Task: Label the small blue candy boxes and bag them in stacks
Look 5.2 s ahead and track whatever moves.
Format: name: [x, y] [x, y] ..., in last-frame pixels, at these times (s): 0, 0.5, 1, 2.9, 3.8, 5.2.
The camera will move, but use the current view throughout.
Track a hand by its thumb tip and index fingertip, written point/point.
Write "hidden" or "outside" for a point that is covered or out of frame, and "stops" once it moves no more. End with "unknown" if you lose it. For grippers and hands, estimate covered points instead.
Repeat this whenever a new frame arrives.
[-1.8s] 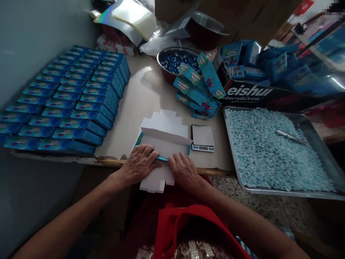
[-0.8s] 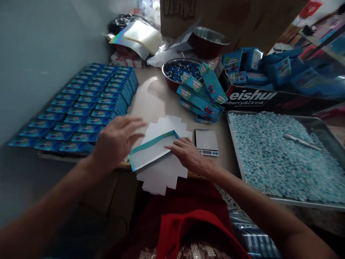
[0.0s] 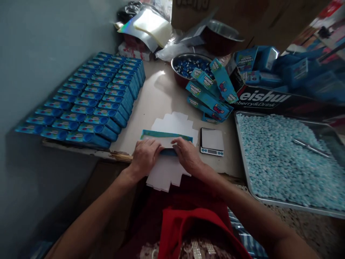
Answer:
teal cardboard display tray: [167, 142] [167, 143] [166, 143] [171, 126] [138, 108] [153, 115]
stack of flat white box blanks: [167, 168] [167, 168] [167, 168] [95, 202] [102, 182] [102, 182]
bunch of three blue candy boxes: hidden hidden hidden [90, 138] [83, 129] [145, 96]
left hand: [162, 146]/[158, 150] [161, 157]/[159, 152] [159, 152]/[154, 154] [113, 190]/[115, 187] [62, 147]/[62, 145] [150, 128]/[148, 125]
right hand: [175, 145]/[172, 144] [174, 157]/[174, 158] [168, 157]/[173, 155] [165, 139]/[166, 135] [80, 144]/[98, 115] [153, 109]/[145, 85]

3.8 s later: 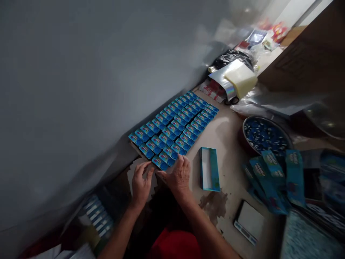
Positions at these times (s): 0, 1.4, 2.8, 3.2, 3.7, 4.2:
teal cardboard display tray: [210, 169] [213, 171] [208, 163] [208, 163] [212, 163] [208, 158]
bunch of three blue candy boxes: [165, 158] [215, 156] [214, 149] stops
bunch of three blue candy boxes: [184, 142] [184, 142] [186, 137] [193, 169] [213, 170] [212, 162]
left hand: [152, 168]/[150, 163] [201, 171]/[197, 164] [177, 148]/[185, 140] [177, 182]/[179, 178] [207, 181]/[208, 164] [205, 157]/[200, 159]
right hand: [160, 168]/[178, 153] [218, 171]/[220, 148] [176, 150]/[185, 135] [190, 180]/[194, 160] [210, 183]/[208, 170] [207, 168]/[209, 154]

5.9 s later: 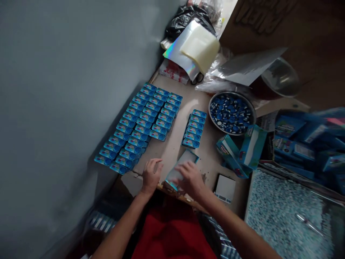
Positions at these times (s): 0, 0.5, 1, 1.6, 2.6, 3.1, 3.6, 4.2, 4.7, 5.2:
teal cardboard display tray: [181, 170] [162, 176] [161, 168] [163, 169] [161, 167] [157, 168] [163, 166] [165, 160] [171, 142] [176, 126]
bunch of three blue candy boxes: [160, 129] [159, 131] [160, 139] [165, 149] [168, 150] [168, 150] [168, 150] [168, 150] [175, 132] [182, 114]
bunch of three blue candy boxes: [168, 113] [168, 113] [168, 113] [168, 113] [166, 112] [153, 194] [164, 175] [164, 168] [169, 149] [173, 131]
teal cardboard display tray: hidden hidden hidden hidden hidden hidden hidden [225, 149] [232, 150] [196, 178]
left hand: [164, 164]/[163, 160] [156, 173]/[157, 168] [155, 168]/[157, 161] [160, 164]/[159, 157] [158, 173]/[157, 166] [144, 187]/[149, 184] [158, 193]/[156, 178] [159, 174]/[155, 164] unknown
right hand: [172, 176]/[175, 167] [153, 142]/[156, 127] [159, 150]/[163, 128] [161, 158]/[163, 134] [164, 122]/[163, 104] [158, 207]/[152, 191] [164, 188]/[153, 182] [155, 185]/[157, 165] [226, 164]/[232, 156] [199, 188]/[197, 186]

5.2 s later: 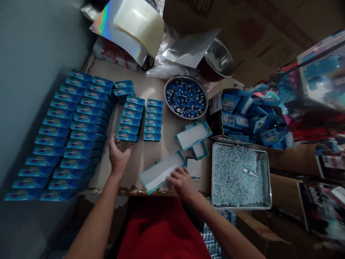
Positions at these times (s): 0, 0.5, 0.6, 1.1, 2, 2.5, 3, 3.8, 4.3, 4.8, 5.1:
teal cardboard display tray: [163, 172] [140, 172] [132, 175] [136, 163] [136, 163] [136, 163] [136, 163] [128, 178] [123, 176] stops
teal cardboard display tray: [194, 135] [179, 136] [180, 142] [164, 168] stops
bunch of three blue candy boxes: [63, 183] [63, 183] [63, 183] [63, 183] [64, 182] [68, 185] [85, 197] [127, 158] [132, 153] stops
bunch of three blue candy boxes: [77, 153] [77, 153] [77, 153] [77, 153] [77, 153] [77, 153] [77, 153] [77, 153] [73, 158] [73, 155] [91, 207]
left hand: [128, 149]/[116, 140] [128, 175]/[130, 170] [121, 177]/[123, 171] [54, 205]/[52, 201] [44, 202]/[49, 199] [50, 217]/[61, 211] [84, 203]/[91, 200] [120, 174]/[120, 166] [61, 164]/[72, 163] unknown
right hand: [168, 179]/[166, 179] [186, 145]/[180, 143] [187, 152]/[180, 151] [104, 188]/[103, 176] [58, 199]/[67, 170] [65, 200]/[71, 172] [80, 211]/[79, 180] [122, 166]/[121, 145] [62, 173]/[82, 143] [71, 168]/[72, 142] [97, 215]/[82, 200]

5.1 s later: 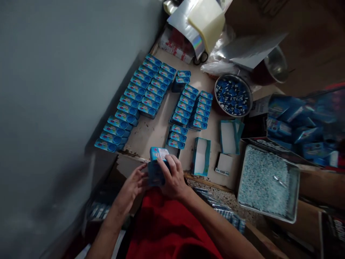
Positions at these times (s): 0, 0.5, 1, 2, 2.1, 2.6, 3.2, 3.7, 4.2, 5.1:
bunch of three blue candy boxes: [158, 165] [173, 159] [174, 160] [175, 156] stops
bunch of three blue candy boxes: [150, 103] [150, 103] [150, 103] [150, 103] [150, 103] [149, 103] [211, 149] [205, 142] [209, 142] [209, 142]
left hand: [142, 169]/[148, 164] [169, 169]/[165, 161] [171, 166]/[170, 150] [142, 142]/[138, 139] [145, 144]/[141, 141] [168, 163]/[167, 158] [197, 171]/[198, 170] [191, 167]/[192, 168] [189, 173]/[194, 169] [174, 187]/[181, 183]
right hand: [160, 173]/[160, 156] [173, 168]/[172, 155] [173, 167]/[178, 150] [138, 115]/[152, 94] [138, 116]/[151, 95] [143, 115]/[146, 89] [210, 158]/[219, 140] [201, 150]/[203, 132] [185, 115]/[190, 97] [152, 98]/[151, 74]

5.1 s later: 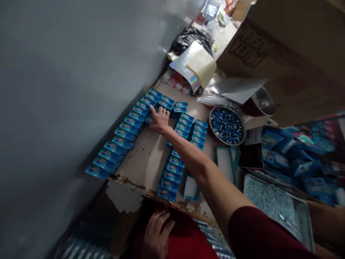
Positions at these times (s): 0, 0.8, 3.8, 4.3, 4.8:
teal cardboard display tray: [192, 186] [197, 181] [214, 157] stops
bunch of three blue candy boxes: [157, 115] [199, 193] [213, 165] stops
teal cardboard display tray: [225, 164] [225, 164] [225, 164] [224, 160] [185, 196]
left hand: [164, 225]/[173, 220] [192, 217]/[189, 197] [222, 179]/[220, 181] [225, 175]/[223, 179] [184, 220]/[180, 215]
right hand: [150, 123]/[151, 104] [198, 204]/[194, 195] [236, 171]/[231, 173] [238, 174]/[237, 171] unknown

